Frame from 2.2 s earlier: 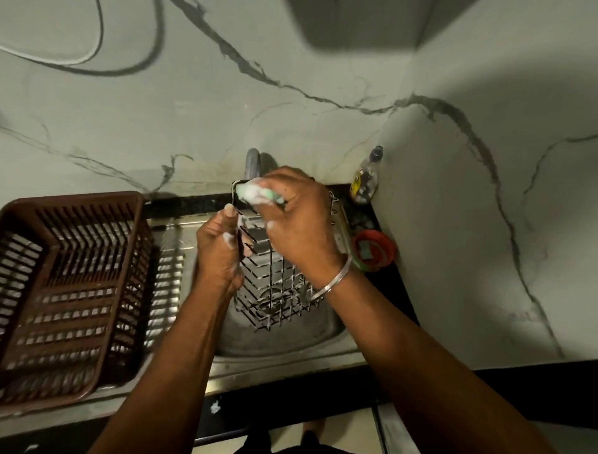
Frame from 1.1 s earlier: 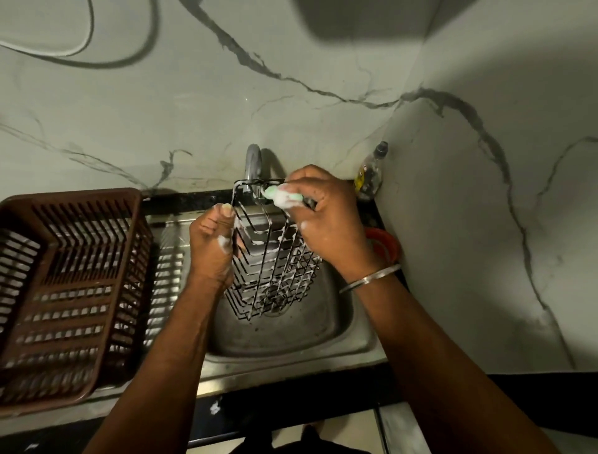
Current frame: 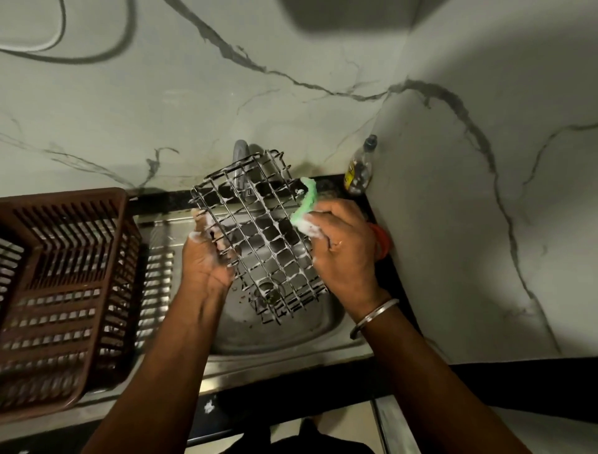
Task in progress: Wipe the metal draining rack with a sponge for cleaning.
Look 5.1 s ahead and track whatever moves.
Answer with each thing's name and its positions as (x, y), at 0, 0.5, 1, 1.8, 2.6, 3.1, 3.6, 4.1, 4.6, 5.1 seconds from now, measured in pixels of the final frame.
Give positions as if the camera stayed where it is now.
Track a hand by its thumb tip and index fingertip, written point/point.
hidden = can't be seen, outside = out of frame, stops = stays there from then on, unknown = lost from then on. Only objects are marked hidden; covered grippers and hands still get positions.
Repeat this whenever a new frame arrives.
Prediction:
metal wire draining rack: (262, 234) (253, 225) (252, 208) (260, 202) (275, 217) (280, 227) (272, 238) (268, 244) stops
green sponge: (306, 207) (319, 239) (329, 225) (285, 261) (252, 217) (225, 203) (245, 185) (245, 181) (275, 179) (302, 197)
left hand: (206, 214)/(218, 221) (205, 228)/(215, 223) (190, 213)/(213, 212) (197, 204)/(211, 211) (209, 200)/(227, 212) (217, 203)/(237, 200) (224, 203)/(242, 211) (237, 200)/(251, 215) (232, 203)/(242, 217) (219, 209)/(229, 218)
right hand: (318, 227)/(308, 217) (339, 242)/(326, 232) (339, 247)/(327, 236) (284, 271)/(276, 270) (246, 211)/(254, 209) (233, 195)/(237, 192) (243, 189)/(245, 188) (246, 180)/(246, 181) (272, 184)/(270, 178) (306, 178)/(301, 179)

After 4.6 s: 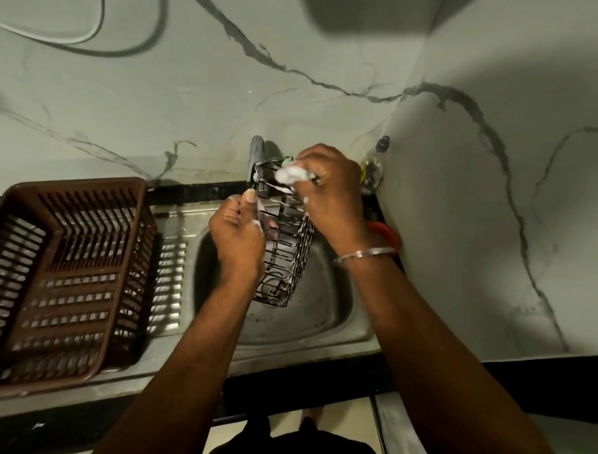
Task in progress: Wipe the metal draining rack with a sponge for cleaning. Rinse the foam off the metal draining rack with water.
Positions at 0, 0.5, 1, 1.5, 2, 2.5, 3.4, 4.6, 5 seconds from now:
metal wire draining rack: (282, 234) (282, 233) (284, 240) (279, 238) (276, 231) (275, 224) (312, 231) (288, 245) (265, 259)
green sponge: (292, 172) (318, 191) (338, 197) (311, 206) (295, 232) (304, 248) (369, 219) (374, 241) (374, 241)
left hand: (249, 194)/(259, 208) (237, 199)/(247, 208) (229, 207)/(245, 211) (222, 212)/(234, 221) (217, 210)/(234, 222) (219, 213)/(235, 219) (264, 192)/(276, 201) (256, 202)/(267, 213) (236, 218)/(246, 223)
right hand: (290, 177)/(288, 171) (322, 172)/(317, 173) (345, 181)/(343, 174) (316, 205)/(314, 186) (311, 232)/(300, 220) (319, 250)/(305, 234) (379, 216)/(379, 197) (311, 182)/(311, 179) (268, 193)/(269, 187)

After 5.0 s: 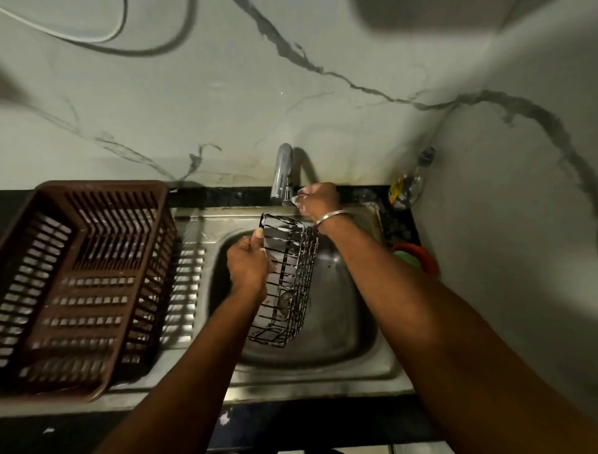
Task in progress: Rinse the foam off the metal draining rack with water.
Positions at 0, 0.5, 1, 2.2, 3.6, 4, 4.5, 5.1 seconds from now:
metal wire draining rack: (285, 279) (276, 271) (276, 270) (280, 252) (288, 244) (281, 244) stops
left hand: (256, 232)/(267, 238) (255, 226)/(265, 236) (256, 226)/(264, 234) (263, 211)/(260, 221) (266, 207)/(276, 219) (263, 202)/(266, 216) (247, 202)/(246, 214) (260, 215)/(256, 225)
right hand: (293, 204)/(294, 198) (288, 200)/(286, 194) (265, 209)/(264, 214) (271, 207)/(279, 217) (271, 202)/(271, 211) (280, 203)/(283, 218) (279, 202)/(286, 215) (287, 202)/(295, 206)

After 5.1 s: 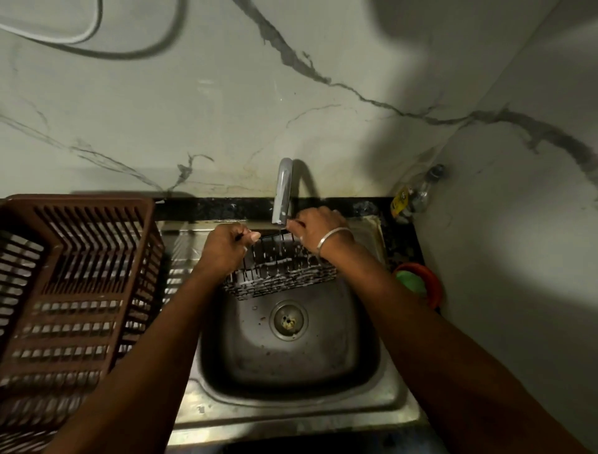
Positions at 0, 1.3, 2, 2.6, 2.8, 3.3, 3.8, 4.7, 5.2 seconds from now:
metal wire draining rack: (278, 264) (281, 277) (286, 273) (284, 271) (284, 273) (279, 266) (272, 268) (276, 283) (277, 271)
left hand: (257, 234)/(253, 247) (268, 239)/(278, 253) (272, 224)/(283, 237) (256, 216)/(267, 226) (251, 215)/(263, 230) (269, 230)/(271, 244) (261, 227)/(272, 238) (266, 228)/(269, 234) (262, 229)/(268, 239)
right hand: (288, 222)/(296, 225) (267, 228)/(273, 225) (268, 232)/(276, 237) (271, 224)/(281, 224) (278, 223)/(282, 230) (274, 228)/(275, 221) (272, 235)/(275, 219) (266, 241)/(265, 240) (277, 222)/(280, 215)

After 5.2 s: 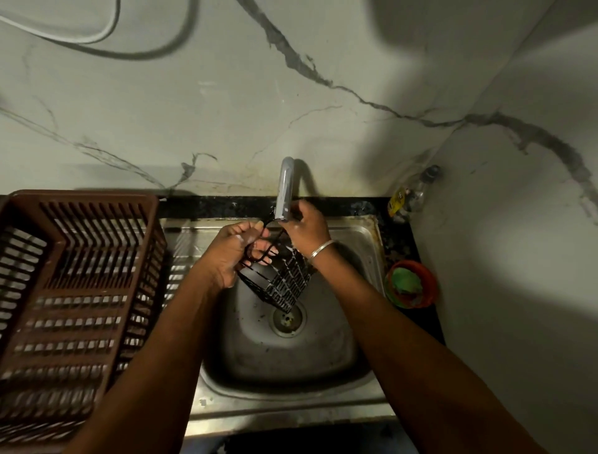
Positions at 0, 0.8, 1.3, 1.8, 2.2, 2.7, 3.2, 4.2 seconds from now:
metal wire draining rack: (278, 266) (298, 263) (297, 252) (293, 248) (287, 252) (287, 257) (277, 262) (273, 271)
left hand: (265, 224)/(270, 235) (262, 211)/(272, 230) (257, 211)/(254, 226) (250, 216)/(251, 225) (244, 220)/(243, 228) (273, 222)/(267, 229) (259, 214)/(247, 238) (253, 206)/(263, 236)
right hand: (278, 219)/(281, 212) (263, 217)/(267, 231) (260, 245)/(266, 222) (276, 242)/(291, 218) (288, 218)/(293, 221) (285, 218)/(294, 229) (276, 223)/(284, 230) (255, 223)/(266, 229)

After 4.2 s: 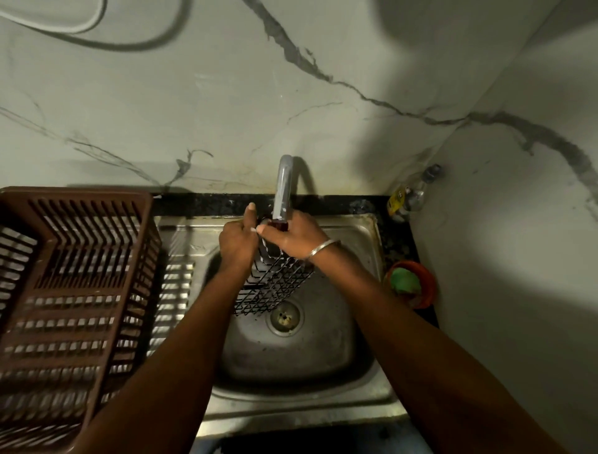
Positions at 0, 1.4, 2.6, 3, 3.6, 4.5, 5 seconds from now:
metal wire draining rack: (271, 271) (282, 262) (285, 267) (291, 266) (297, 270) (313, 266) (312, 263)
left hand: (250, 205)/(261, 235) (268, 229)/(279, 236) (264, 220)/(276, 234) (271, 220)/(278, 240) (256, 233)/(258, 251) (285, 254)/(277, 236) (277, 260)/(271, 232)
right hand: (252, 223)/(263, 229) (279, 234)/(285, 214) (264, 231)/(277, 210) (281, 215)/(281, 218) (269, 235)/(275, 219) (267, 220)/(275, 221) (274, 245)/(275, 219)

